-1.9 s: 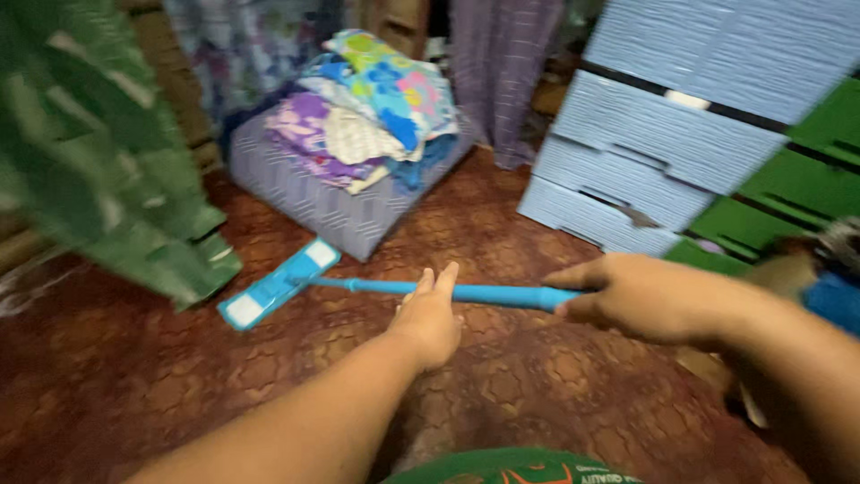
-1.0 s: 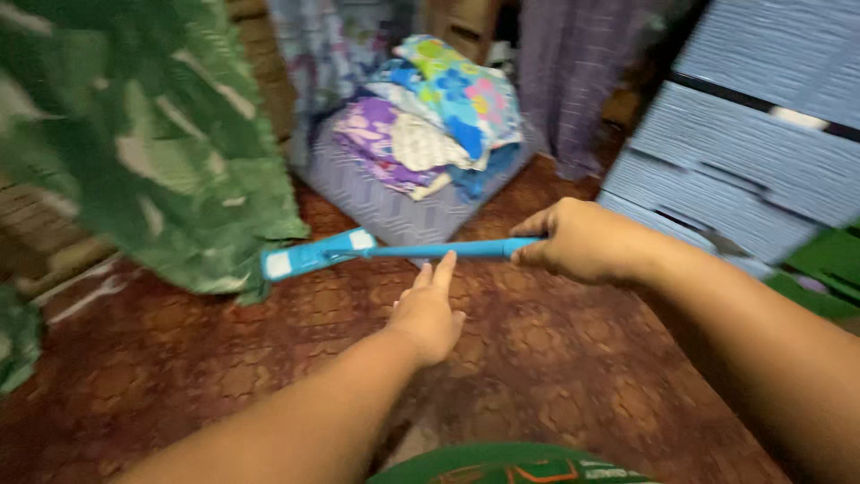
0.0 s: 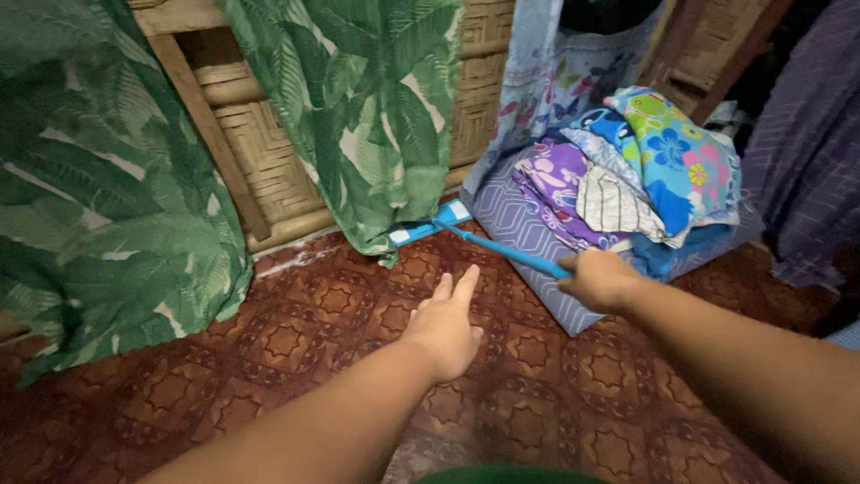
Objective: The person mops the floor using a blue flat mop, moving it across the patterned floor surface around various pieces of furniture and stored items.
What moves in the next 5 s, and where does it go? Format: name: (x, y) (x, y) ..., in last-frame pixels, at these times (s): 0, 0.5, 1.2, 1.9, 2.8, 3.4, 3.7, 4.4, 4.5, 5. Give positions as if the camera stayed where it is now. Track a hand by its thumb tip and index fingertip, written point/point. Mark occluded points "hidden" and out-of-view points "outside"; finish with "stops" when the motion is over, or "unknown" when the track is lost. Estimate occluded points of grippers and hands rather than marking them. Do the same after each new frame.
blue flat mop: (473, 238) (499, 286) outside (403, 334) (371, 352) outside outside outside outside outside
left hand: (477, 335)/(470, 265) (547, 375)/(534, 297) outside (463, 392)/(457, 323) (435, 420)/(426, 343) outside outside outside outside outside
right hand: (559, 288)/(559, 275) (612, 350)/(612, 328) outside (512, 387)/(505, 357) (521, 411)/(503, 382) outside outside outside outside outside

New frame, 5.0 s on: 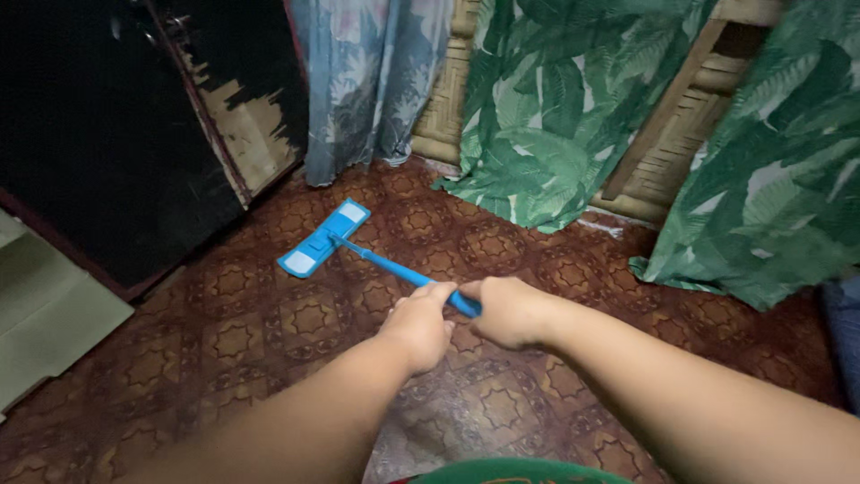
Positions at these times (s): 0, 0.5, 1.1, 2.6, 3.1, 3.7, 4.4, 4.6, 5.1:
blue flat mop: (384, 263) (508, 309) (481, 353) (150, 335) (237, 342) (418, 342) (395, 321) (331, 298) (299, 284)
left hand: (451, 327)/(453, 284) (568, 363)/(576, 308) (547, 378)/(540, 354) (261, 372)/(255, 326) (344, 371)/(331, 332) (520, 351)/(502, 322) (478, 357)/(462, 313) (415, 343)/(390, 291) (370, 340)/(337, 292)
right hand: (475, 329)/(466, 304) (787, 396)/(713, 333) (844, 420)/(752, 355) (257, 368)/(260, 342) (365, 367)/(351, 346) (683, 345)/(649, 308) (539, 372)/(525, 337) (436, 330)/(436, 302) (388, 312)/(391, 292)

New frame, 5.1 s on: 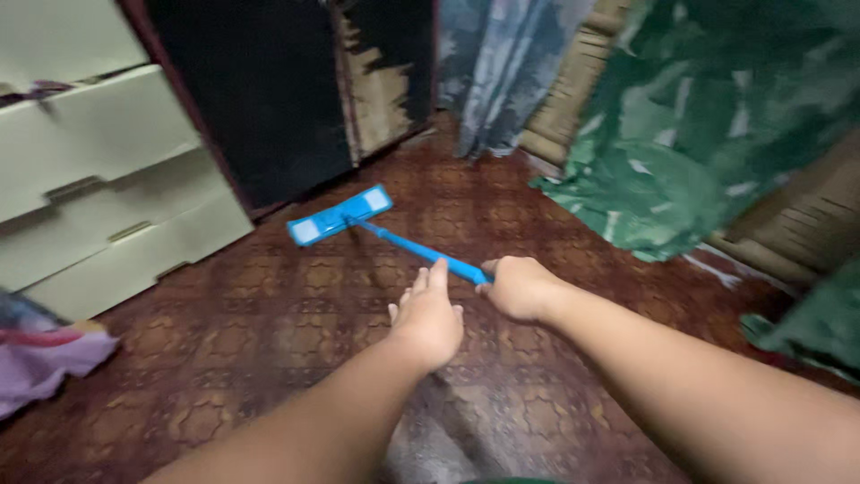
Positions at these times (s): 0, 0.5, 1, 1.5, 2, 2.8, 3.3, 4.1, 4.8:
blue flat mop: (403, 243) (543, 317) (590, 347) (476, 244) (443, 220) (577, 325) (617, 371) (384, 329) (247, 307)
left hand: (458, 312)/(438, 259) (623, 381)/(613, 326) (636, 397)/(634, 361) (527, 332)/(514, 266) (462, 326)/(447, 267) (639, 406)/(643, 345) (744, 442)/(747, 409) (441, 331)/(438, 304) (334, 377)/(291, 322)
right hand: (478, 291)/(484, 273) (785, 426)/(768, 397) outside (550, 284)/(564, 277) (502, 257)/(519, 235) (784, 470)/(793, 436) outside (589, 318)/(565, 283) (352, 325)/(350, 301)

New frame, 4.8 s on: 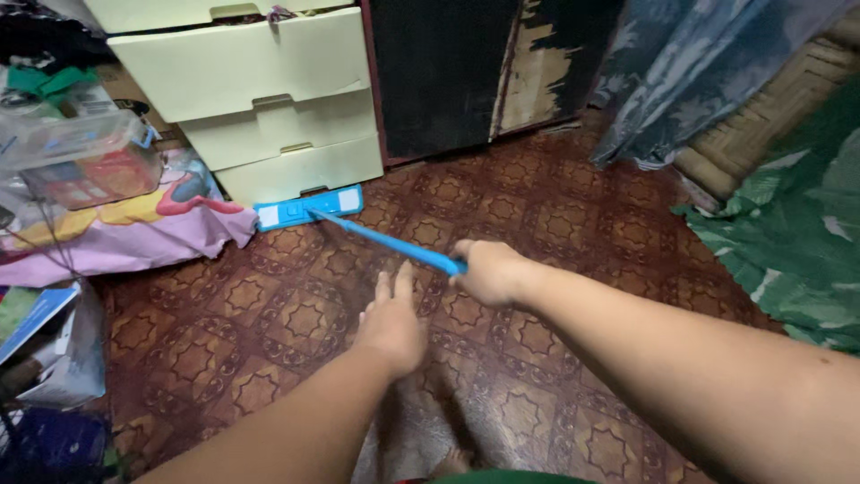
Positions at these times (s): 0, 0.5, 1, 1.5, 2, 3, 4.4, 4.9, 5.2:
blue flat mop: (368, 234) (462, 299) (419, 293) (323, 225) (378, 256) (315, 232) (316, 185) (369, 235) (423, 274)
left hand: (420, 324)/(399, 261) (538, 351)/(539, 288) (462, 313)/(457, 295) (379, 327)/(336, 271) (445, 323)/(411, 261) (334, 244)/(345, 249) (371, 237)/(327, 187) (432, 270)/(420, 231) (493, 313)/(486, 275)
right hand: (451, 284)/(455, 261) (710, 382)/(665, 323) (596, 351)/(582, 356) (389, 239)/(387, 244) (484, 291)/(489, 296) (361, 250)/(362, 256) (361, 173)/(359, 181) (454, 241)/(454, 255) (538, 303)/(544, 322)

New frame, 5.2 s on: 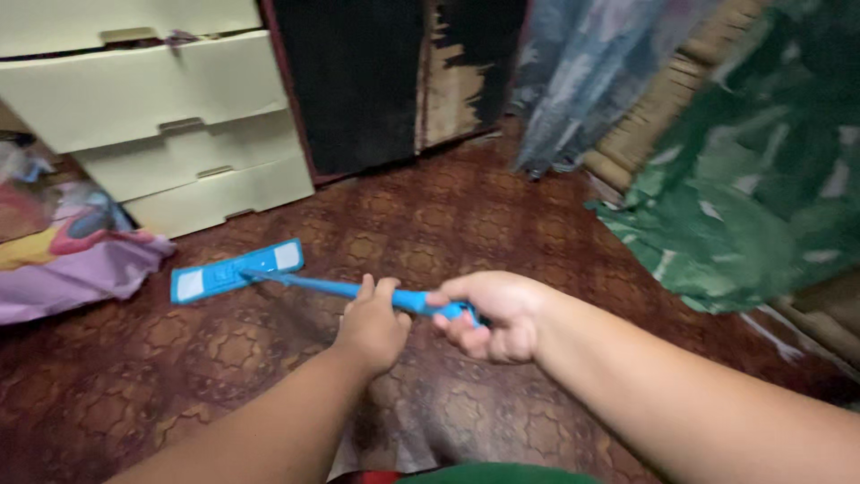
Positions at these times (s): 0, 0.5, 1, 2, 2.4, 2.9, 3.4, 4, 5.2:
blue flat mop: (322, 285) (426, 334) (433, 334) (163, 276) (232, 276) (386, 299) (412, 327) (270, 300) (287, 301)
left hand: (403, 316)/(395, 280) (492, 366)/(478, 319) (500, 334)/(496, 316) (256, 307)/(227, 269) (314, 303)/(287, 261) (453, 313)/(441, 279) (482, 330)/(472, 318) (362, 306)/(342, 259) (407, 315)/(395, 281)
right hand: (434, 298)/(441, 317) (646, 375)/(627, 372) (717, 278)/(708, 291) (262, 271)/(276, 257) (350, 255)/(366, 246) (609, 253)/(600, 243) (717, 261)/(706, 255) (388, 295)/(397, 285) (426, 289)/(436, 285)

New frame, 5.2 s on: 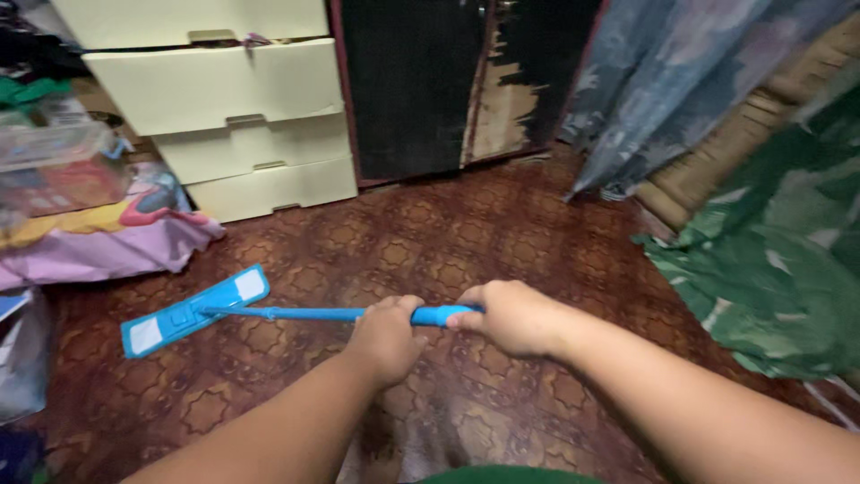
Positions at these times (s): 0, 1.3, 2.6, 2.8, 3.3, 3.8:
blue flat mop: (306, 313) (459, 340) (288, 234) (320, 251) (419, 303) (486, 343)
left hand: (427, 343)/(419, 305) (521, 354)/(506, 326) (359, 292)/(344, 243) (403, 295)/(393, 250) (501, 354)/(500, 304) (578, 362)/(567, 346)
right hand: (449, 324)/(460, 319) (771, 388)/(755, 334) (364, 251)/(386, 256) (402, 272)/(422, 277) (566, 341)/(579, 338) (849, 368)/(831, 371)

